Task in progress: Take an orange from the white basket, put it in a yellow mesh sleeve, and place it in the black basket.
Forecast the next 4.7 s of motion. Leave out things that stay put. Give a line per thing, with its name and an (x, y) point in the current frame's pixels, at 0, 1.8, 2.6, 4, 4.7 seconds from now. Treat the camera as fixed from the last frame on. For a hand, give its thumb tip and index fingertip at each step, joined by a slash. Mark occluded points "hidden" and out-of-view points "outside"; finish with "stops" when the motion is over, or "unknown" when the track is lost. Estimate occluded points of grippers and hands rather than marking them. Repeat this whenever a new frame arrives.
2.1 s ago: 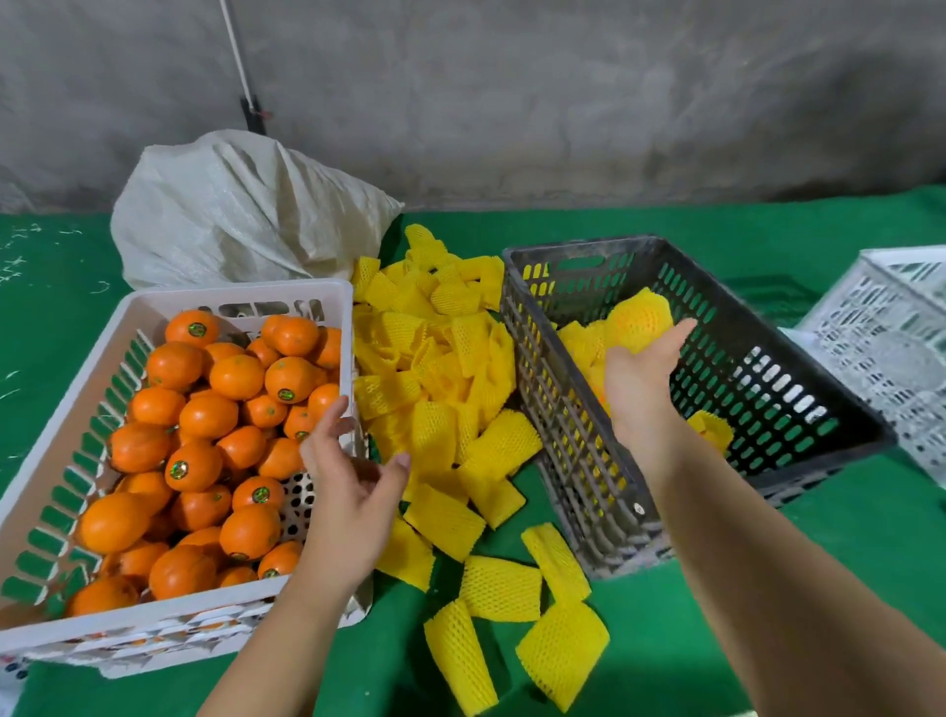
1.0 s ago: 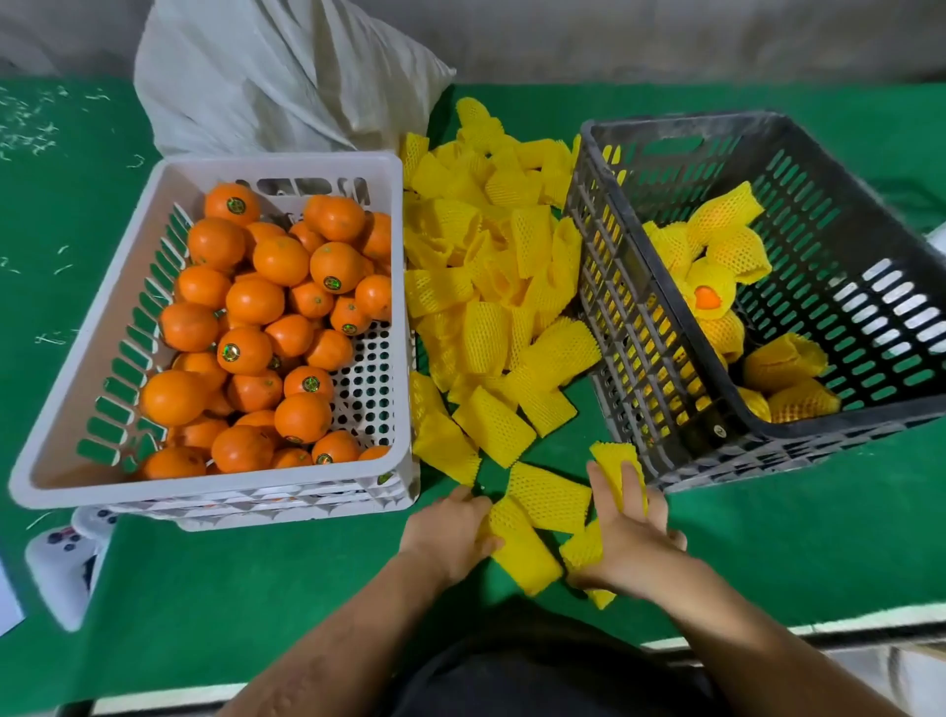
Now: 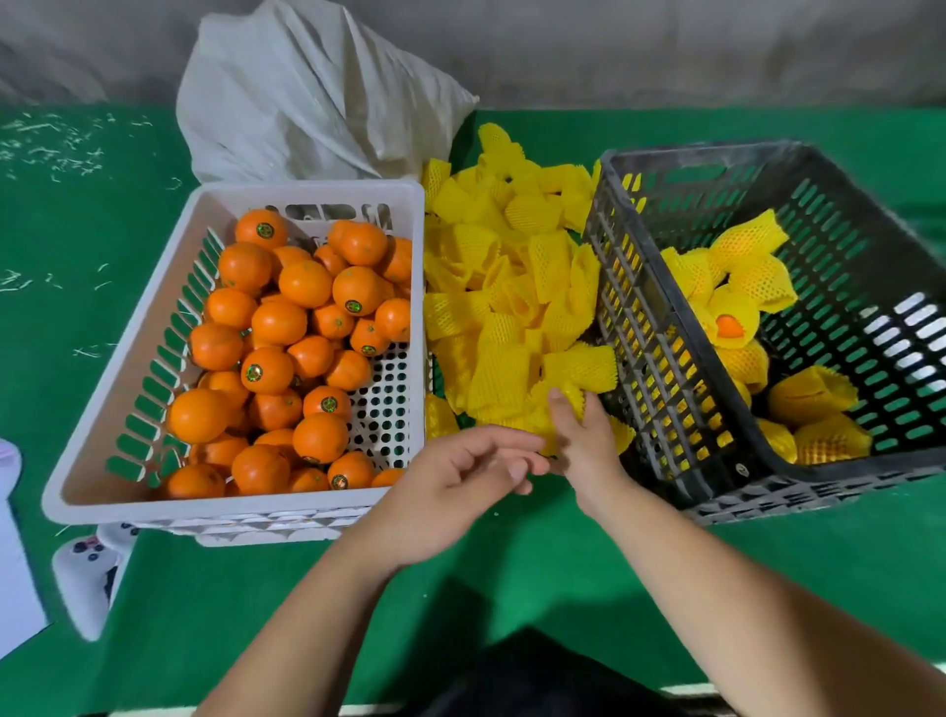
orange: (349, 370) (351, 365) (503, 378) (471, 366) (483, 358)
yellow mesh sleeve: (554, 411) (497, 382) (528, 350) (476, 336) (481, 332)
left hand: (526, 462)/(539, 438) (402, 354)/(396, 348) (505, 368)/(511, 355) (504, 376)/(460, 310) (499, 383)/(456, 323)
right hand: (554, 393)/(559, 385) (537, 370)/(538, 354) (528, 341)/(526, 335) (503, 365)/(493, 321) (530, 377)/(504, 339)

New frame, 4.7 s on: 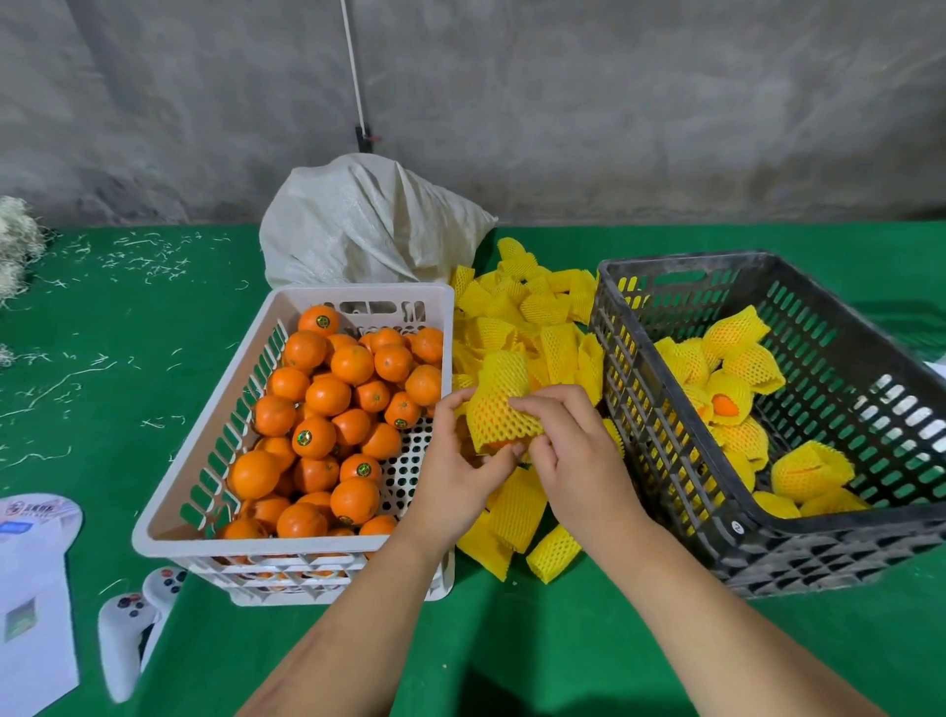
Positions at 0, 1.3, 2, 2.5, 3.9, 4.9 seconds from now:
orange: (503, 421) (629, 375) (680, 329) stops
yellow mesh sleeve: (501, 402) (629, 369) (679, 327) stops
orange: hidden (387, 525) (387, 525) hidden (488, 412) (490, 426)
yellow mesh sleeve: hidden hidden (480, 463) (466, 468) (525, 420) (523, 402)
left hand: (516, 441)/(481, 392) (517, 445)/(501, 398) (433, 397)/(440, 388) (416, 521)/(401, 497) (508, 422)/(490, 398) (522, 447)/(481, 388)
right hand: (541, 434)/(520, 403) (589, 394)/(639, 366) (569, 449)/(576, 391) (471, 491)/(454, 452) (534, 405)/(539, 392) (529, 423)/(522, 410)

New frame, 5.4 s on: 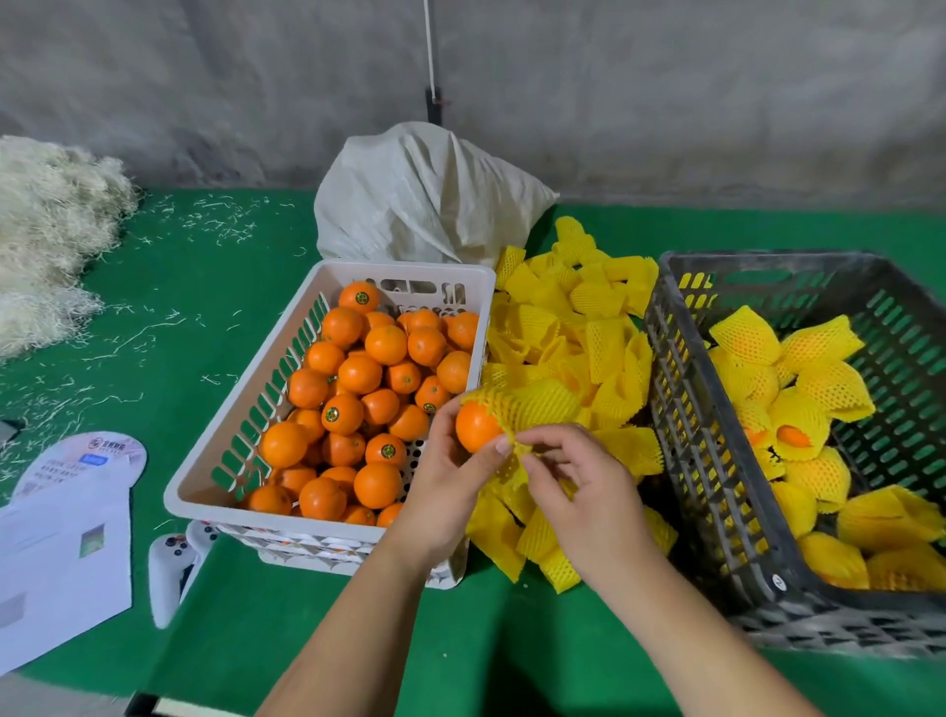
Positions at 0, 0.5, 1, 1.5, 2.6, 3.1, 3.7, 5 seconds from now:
orange: (482, 426) (530, 440) (528, 434) (522, 420) (597, 443) (814, 385) hidden hidden
yellow mesh sleeve: (525, 409) (531, 403) (526, 417) (519, 410) (584, 439) (804, 382) hidden hidden
orange: (378, 485) (378, 485) (378, 485) (378, 485) (378, 485) (378, 485) hidden (540, 456)
yellow mesh sleeve: hidden hidden hidden hidden hidden (589, 557) (546, 531) (576, 460)
left hand: (508, 434)/(482, 394) (536, 461)/(514, 409) (530, 470)/(505, 401) (526, 452)/(501, 411) (570, 481)/(554, 421) (498, 418)/(488, 384) (434, 493)/(426, 455) (554, 440)/(547, 415)
right hand: (524, 461)/(517, 436) (572, 441)/(560, 421) (549, 475)/(547, 434) (555, 456)/(543, 439) (541, 462)/(595, 399) (729, 388)/(865, 368) (549, 557)/(532, 486) (585, 425)/(575, 410)

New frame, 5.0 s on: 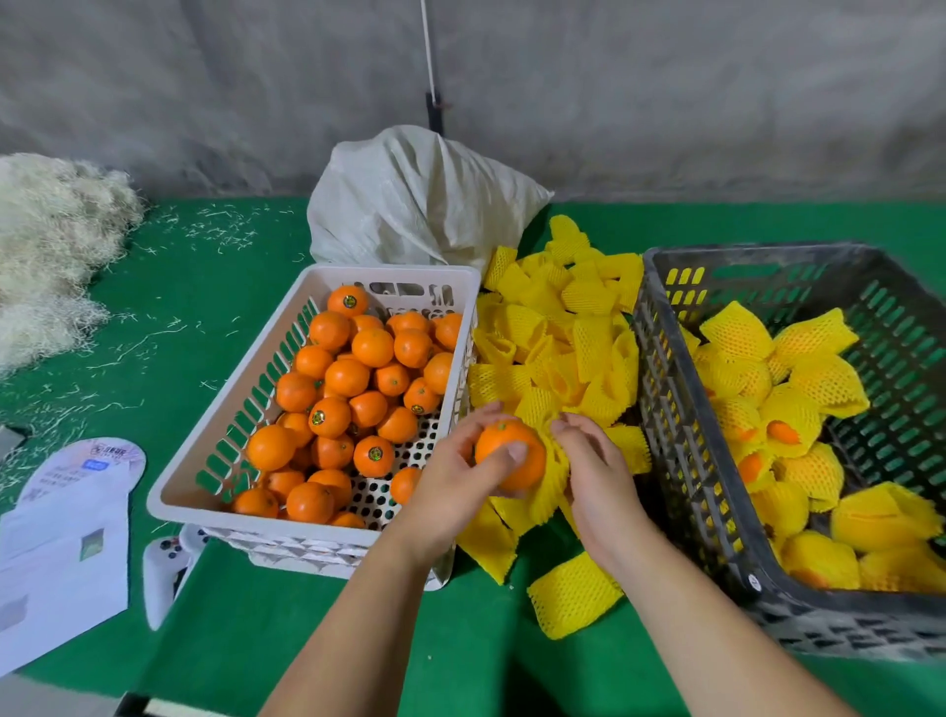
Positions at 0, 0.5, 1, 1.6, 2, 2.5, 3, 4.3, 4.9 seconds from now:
orange: (508, 455) (513, 468) (513, 470) (503, 468) (485, 450) (492, 437) (491, 433) (516, 430) (502, 433)
yellow mesh sleeve: (544, 458) (543, 462) (533, 431) (547, 420) (528, 421) (524, 399) (509, 406) (517, 407) (502, 416)
left hand: (521, 438)/(519, 414) (520, 448)/(525, 428) (521, 443)/(531, 439) (523, 459)/(504, 396) (504, 444)/(495, 409) (515, 456)/(492, 408) (508, 446)/(504, 412) (523, 464)/(494, 401) (503, 452)/(493, 408)
right hand: (556, 424)/(549, 408) (558, 448)/(543, 441) (543, 436)/(538, 398) (555, 455)/(541, 442) (532, 468)/(519, 462) (520, 436)/(522, 428) (523, 429)/(520, 394) (557, 438)/(547, 405) (535, 461)/(536, 417)

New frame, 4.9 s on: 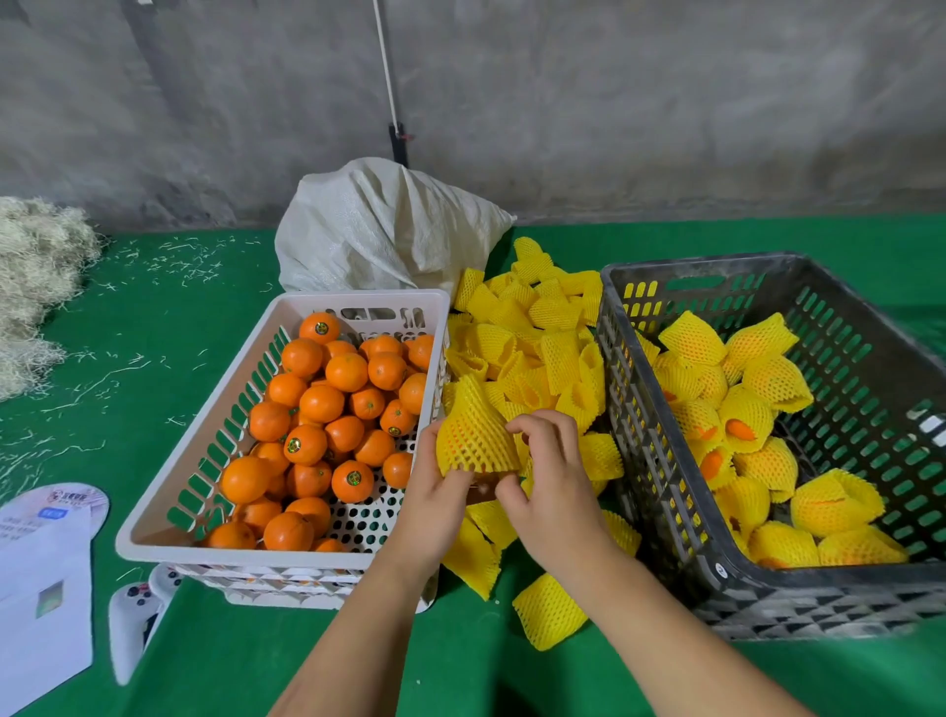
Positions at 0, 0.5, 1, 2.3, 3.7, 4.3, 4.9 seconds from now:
orange: (477, 446) (461, 437) (528, 452) (814, 442) stops
yellow mesh sleeve: (476, 430) (462, 435) (528, 450) (816, 440) stops
orange: (352, 482) (352, 482) (352, 482) hidden (483, 446) (491, 473) (466, 444)
yellow mesh sleeve: hidden (595, 456) (595, 456) (574, 451) (528, 473) (523, 485) (489, 415)
left hand: (478, 465)/(467, 423) (475, 460)/(445, 408) (498, 485)/(480, 411) (397, 515)/(390, 475) (476, 437)/(491, 433) (482, 453)/(493, 460) (485, 450)/(473, 421)
right hand: (510, 471)/(508, 428) (476, 497)/(485, 461) (495, 475)/(568, 415) (579, 508)/(569, 468) (525, 414)/(523, 420) (524, 454)/(519, 442) (513, 466)/(496, 456)

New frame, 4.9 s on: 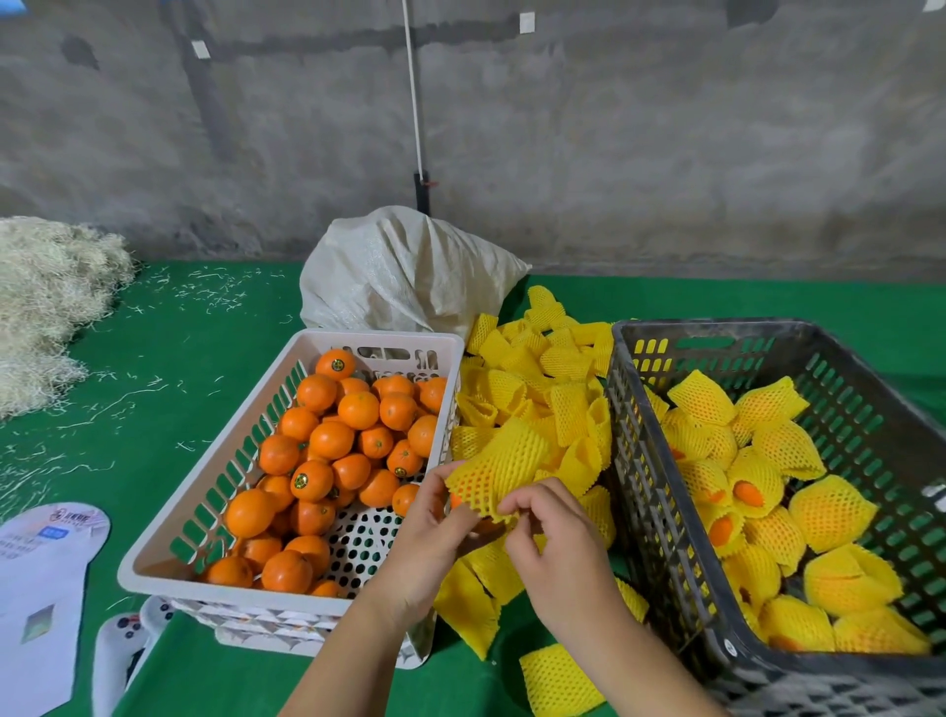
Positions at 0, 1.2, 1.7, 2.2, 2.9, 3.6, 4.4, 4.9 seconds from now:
orange: (475, 495) (493, 487) (488, 486) (465, 486) (482, 488) (530, 511) (740, 435) (740, 435)
yellow mesh sleeve: (498, 467) (496, 456) (490, 460) (468, 468) (485, 480) (530, 507) (740, 434) (740, 434)
left hand: (492, 501)/(481, 469) (508, 512)/(475, 455) (502, 504)/(462, 456) (486, 509)/(442, 471) (488, 518)/(465, 458) (506, 558)/(519, 486) (463, 526)/(446, 466) (417, 468)/(413, 434)
right hand: (519, 520)/(503, 509) (519, 498)/(512, 481) (514, 503)/(508, 482) (504, 502)/(492, 495) (522, 519)/(508, 487) (500, 535)/(547, 506) (571, 484)/(571, 416) (552, 490)/(565, 467)

